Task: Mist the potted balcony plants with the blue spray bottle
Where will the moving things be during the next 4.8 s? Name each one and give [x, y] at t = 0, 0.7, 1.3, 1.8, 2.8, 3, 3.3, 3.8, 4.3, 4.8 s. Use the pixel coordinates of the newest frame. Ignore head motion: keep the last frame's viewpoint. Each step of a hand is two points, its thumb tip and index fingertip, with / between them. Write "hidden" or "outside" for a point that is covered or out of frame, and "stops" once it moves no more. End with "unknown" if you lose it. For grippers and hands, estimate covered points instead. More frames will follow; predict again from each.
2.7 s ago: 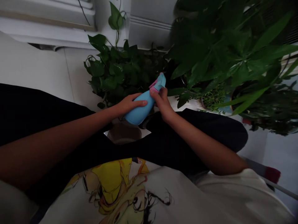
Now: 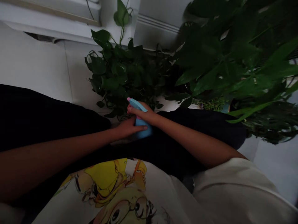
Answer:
blue spray bottle with pink trigger: [141, 121] [139, 121] [135, 119] [139, 106] [139, 109] [138, 107] [136, 112] [140, 114] [142, 115] [144, 112]
left hand: [148, 126]/[145, 119] [146, 123]/[143, 116] [140, 119]/[139, 112] [117, 94]/[129, 102] unknown
right hand: [128, 108]/[129, 110] [126, 114]/[123, 105] [123, 114]/[125, 112] [138, 88]/[133, 83] [133, 96]/[132, 87] [131, 97]/[131, 88] [126, 105]/[127, 94] [127, 104]/[130, 101] [130, 103]/[131, 105] [133, 100]/[133, 100]

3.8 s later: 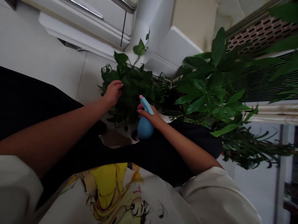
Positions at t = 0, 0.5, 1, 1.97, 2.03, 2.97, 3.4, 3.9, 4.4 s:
blue spray bottle with pink trigger: [146, 121] [146, 123] [148, 121] [146, 122] [146, 122] [141, 114] [141, 116] [141, 118] [138, 119]
left hand: [122, 85]/[120, 83] [119, 81]/[121, 82] [116, 76]/[124, 81] [128, 94]/[128, 90] [129, 93]/[128, 92] [131, 98]/[131, 95] [127, 91]/[129, 88] unknown
right hand: [137, 111]/[139, 109] [138, 111]/[138, 112] [140, 109]/[140, 109] [136, 114]/[135, 113] [136, 114]/[134, 113] [132, 105]/[129, 97] [132, 105]/[132, 105] [131, 108]/[131, 109] [132, 111]/[128, 101]

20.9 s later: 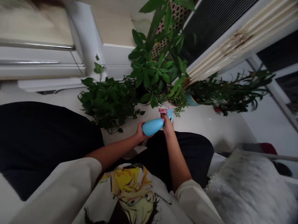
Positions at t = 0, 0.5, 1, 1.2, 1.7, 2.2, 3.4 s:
blue spray bottle with pink trigger: [157, 124] [165, 122] [157, 122] [157, 121] [156, 120] [166, 119] [157, 118]
left hand: [144, 122]/[148, 123] [153, 122]/[159, 124] [147, 122]/[153, 125] [146, 122]/[152, 124] [146, 120]/[151, 121] [152, 117]/[156, 118] [142, 115]/[149, 118]
right hand: [163, 114]/[163, 110] [177, 108]/[172, 107] [166, 106]/[162, 111] [165, 107]/[162, 107] [166, 106]/[162, 106] [180, 106]/[176, 103] [172, 103]/[166, 100]

